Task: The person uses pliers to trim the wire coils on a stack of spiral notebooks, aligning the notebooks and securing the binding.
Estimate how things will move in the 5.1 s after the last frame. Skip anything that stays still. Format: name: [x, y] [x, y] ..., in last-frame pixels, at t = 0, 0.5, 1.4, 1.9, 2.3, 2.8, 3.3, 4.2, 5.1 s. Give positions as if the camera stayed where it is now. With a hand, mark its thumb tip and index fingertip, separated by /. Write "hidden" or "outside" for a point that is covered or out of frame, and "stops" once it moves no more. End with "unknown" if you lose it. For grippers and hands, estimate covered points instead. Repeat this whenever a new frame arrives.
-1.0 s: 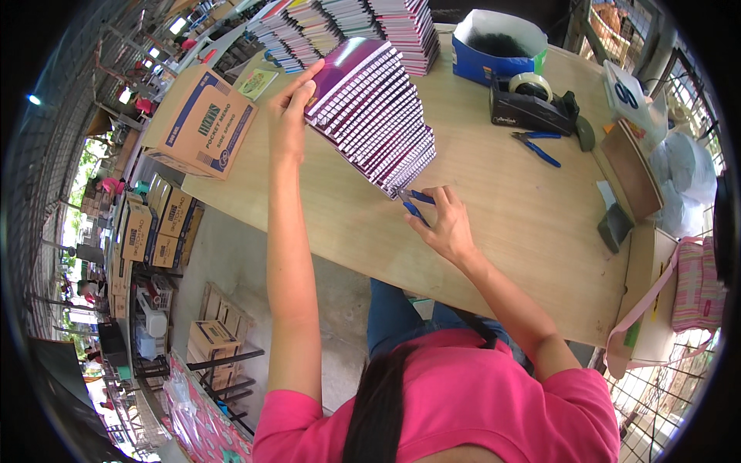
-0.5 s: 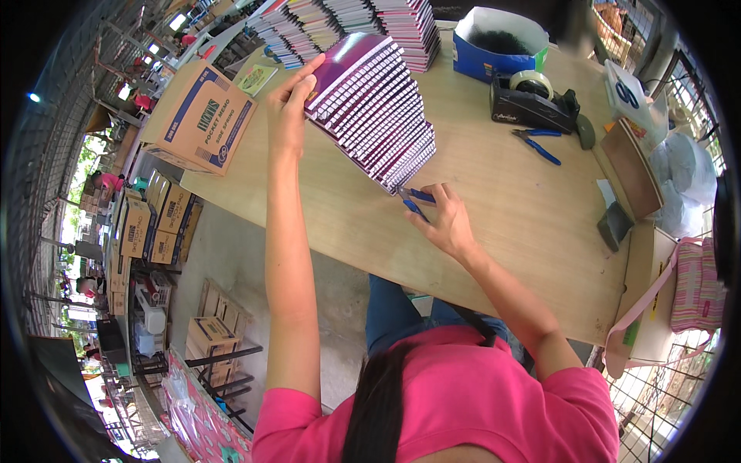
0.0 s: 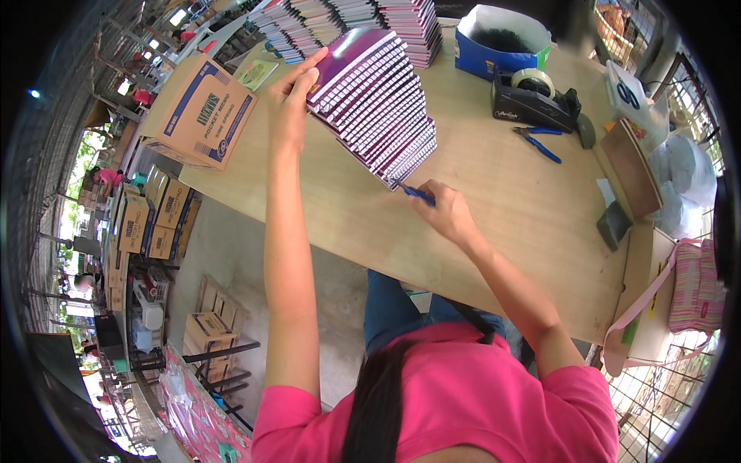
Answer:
blue-handled pliers: [415, 192] [408, 191] [411, 202] [408, 189] [412, 198] [412, 199] [415, 199] [486, 205] [488, 202]
left hand: [315, 69]/[324, 52] [316, 70]/[326, 53] [313, 68]/[324, 51] [319, 66]/[328, 49] [317, 68]/[326, 51] [313, 67]/[324, 49] [316, 67]/[325, 50] [252, 77]/[274, 59] unknown
right hand: [414, 202]/[424, 194] [415, 200]/[427, 204] [415, 215]/[427, 195] [413, 192]/[431, 199] [417, 209]/[427, 191] [417, 212]/[427, 194] [419, 209]/[432, 193] [485, 218]/[501, 190] [549, 54]/[552, 59]

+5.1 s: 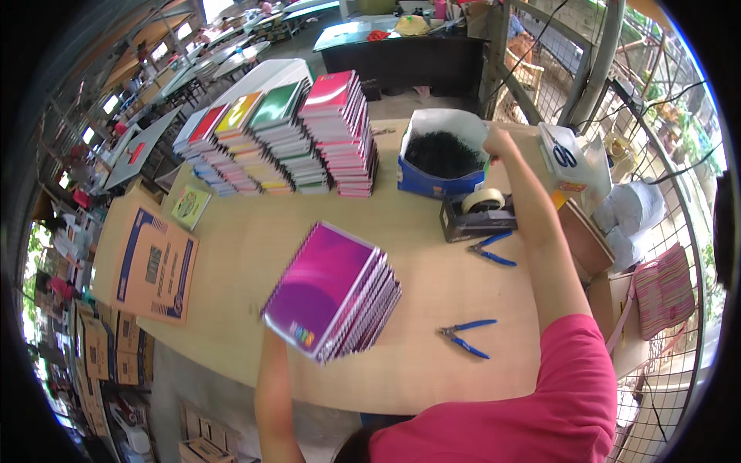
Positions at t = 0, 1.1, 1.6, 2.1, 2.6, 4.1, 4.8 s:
stack of purple spiral notebooks: hidden [398, 227] [396, 139] [387, 133] stops
blue-handled pliers: [463, 336] [463, 336] [463, 336] [460, 330] [437, 277] [437, 277] hidden
blue box of black wire clippings: [442, 155] [507, 157] [507, 157] [507, 157] [507, 157] [507, 157] hidden
right hand: [483, 143]/[486, 145] [423, 245]/[409, 237] [427, 148]/[406, 153] [459, 331]/[475, 304] [437, 302]/[453, 282] [527, 136]/[537, 119] [355, 288]/[361, 269]

